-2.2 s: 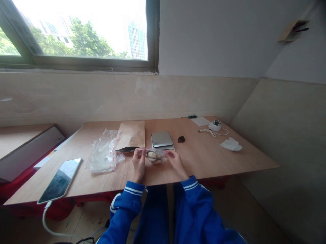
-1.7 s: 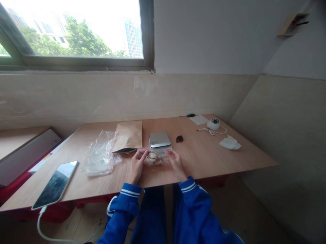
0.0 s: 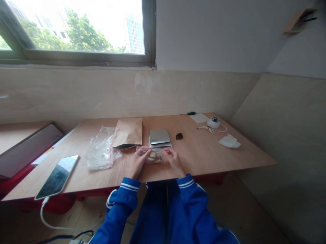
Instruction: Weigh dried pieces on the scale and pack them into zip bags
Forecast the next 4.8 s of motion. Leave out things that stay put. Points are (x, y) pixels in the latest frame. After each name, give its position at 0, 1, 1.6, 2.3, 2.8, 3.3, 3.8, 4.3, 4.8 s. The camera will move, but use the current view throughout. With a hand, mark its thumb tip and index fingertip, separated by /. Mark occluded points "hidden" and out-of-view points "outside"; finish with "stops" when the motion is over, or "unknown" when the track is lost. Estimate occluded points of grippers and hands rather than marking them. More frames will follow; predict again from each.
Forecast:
zip bag of pale round pieces: (155, 156) (153, 156) (152, 156) (152, 157) (153, 159) (187, 153) (192, 145) (184, 135) (184, 135)
dark dried piece: (179, 136) (179, 136) (179, 136) (179, 136) (179, 136) (179, 136) (179, 136) (176, 135) (158, 131)
left hand: (151, 150)/(152, 150) (152, 152)/(153, 152) (151, 151)/(151, 152) (150, 150)/(151, 152) (143, 147)/(146, 155) (150, 149)/(153, 155) stops
right hand: (163, 151)/(162, 151) (158, 150)/(156, 153) (154, 149)/(154, 152) (157, 150)/(156, 153) (163, 153)/(162, 156) (193, 144)/(191, 143) (187, 148)/(186, 140) (181, 135)/(182, 133) (163, 130)/(164, 131)

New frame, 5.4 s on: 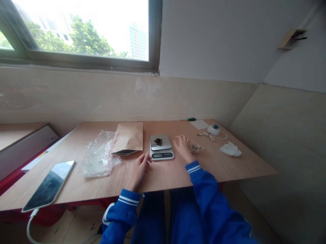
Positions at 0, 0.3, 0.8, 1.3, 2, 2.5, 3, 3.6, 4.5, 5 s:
brown kraft paper pouch: (128, 138) (128, 138) (130, 137) (134, 137) (136, 139) stops
left hand: (147, 154)/(150, 160) (135, 154)/(137, 153) (120, 148)/(122, 144) (126, 137)/(127, 135) (133, 142)/(134, 139) (135, 140)/(135, 138) (138, 141)/(137, 139) (132, 139)/(133, 137) (136, 143)/(136, 140) (132, 143)/(133, 140)
right hand: (175, 141)/(176, 139) (186, 149)/(194, 143) (162, 145)/(163, 136) (135, 154)/(132, 151) (142, 147)/(139, 146) (146, 150)/(143, 150) (144, 150)/(142, 147) (165, 143)/(167, 138) unknown

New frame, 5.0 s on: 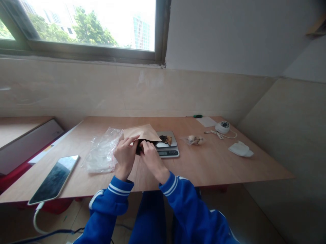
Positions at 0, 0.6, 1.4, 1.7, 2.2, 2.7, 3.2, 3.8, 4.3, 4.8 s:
clear zip bag with red seal: hidden hidden hidden hidden hidden hidden hidden hidden (110, 146) (136, 135)
thin dark brown dried piece: hidden hidden hidden (141, 153) (169, 134) stops
left hand: (137, 140)/(138, 137) (133, 136)/(134, 133) (134, 141)/(136, 138) (133, 139)/(134, 136) (133, 139)/(134, 135) (132, 139)/(134, 136) (133, 140)/(134, 137) (130, 140)/(132, 136) (117, 151)/(114, 150) (138, 150)/(136, 150)
right hand: (143, 150)/(138, 146) (160, 143)/(158, 142) (138, 145)/(135, 142) (141, 153)/(140, 152) (173, 136)/(172, 136) (184, 147)/(178, 146) (187, 149)/(181, 149) (187, 149)/(181, 150) (187, 149)/(181, 150) (169, 152)/(165, 150)

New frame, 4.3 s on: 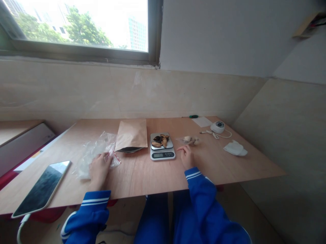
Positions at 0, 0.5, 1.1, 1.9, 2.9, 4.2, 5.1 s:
clear zip bag with red seal: (103, 150) (130, 138) (158, 144) (146, 146) (148, 148) (146, 148) (145, 147)
orange-brown dried piece: (165, 142) (165, 142) (165, 142) (164, 142) (155, 148) hidden hidden
left hand: (111, 155)/(109, 154) (132, 153)/(131, 154) (154, 156)/(157, 150) (143, 154)/(143, 156) (141, 153)/(142, 155) (142, 154)/(141, 154) (138, 155)/(138, 154)
right hand: (183, 150)/(177, 151) (164, 154)/(161, 153) (155, 153)/(156, 152) (162, 146)/(164, 140) (161, 139)/(157, 138) (151, 139)/(151, 139) (164, 138)/(161, 134)

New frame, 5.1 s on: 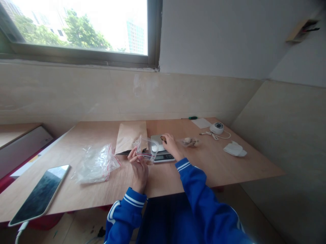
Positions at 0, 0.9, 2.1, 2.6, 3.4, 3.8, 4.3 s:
clear zip bag with red seal: (146, 149) (143, 150) (160, 163) stops
thin dark brown dried piece: (164, 139) (144, 146) hidden hidden hidden hidden hidden
left hand: (139, 157)/(139, 157) (140, 158)/(138, 158) (147, 155)/(148, 156) (148, 155)/(148, 156) stops
right hand: (165, 140)/(161, 136) (146, 144)/(142, 145) (175, 155)/(172, 154) (179, 154)/(174, 154) (175, 156)/(173, 156) (176, 156)/(174, 155) (172, 157)/(170, 156)

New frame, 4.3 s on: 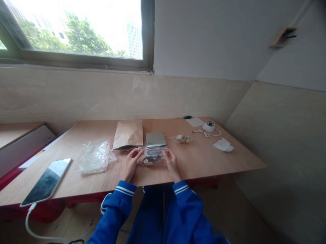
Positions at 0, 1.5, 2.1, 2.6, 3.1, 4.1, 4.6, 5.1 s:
clear zip bag with red seal: (153, 157) (153, 160) (152, 160) (151, 161) (148, 159) (149, 161) (154, 160) (156, 164)
left hand: (143, 151)/(143, 151) (145, 153)/(146, 152) (146, 154)/(146, 151) (146, 155)/(146, 154) (146, 155)/(146, 155) (143, 154)/(143, 153) (141, 152)/(147, 153) (145, 154)/(150, 158)
right hand: (163, 151)/(162, 151) (161, 152)/(161, 153) (161, 153)/(159, 151) (157, 152)/(156, 153) (151, 152)/(148, 150) (151, 153)/(150, 155) (159, 154)/(157, 155) (165, 157)/(162, 158)

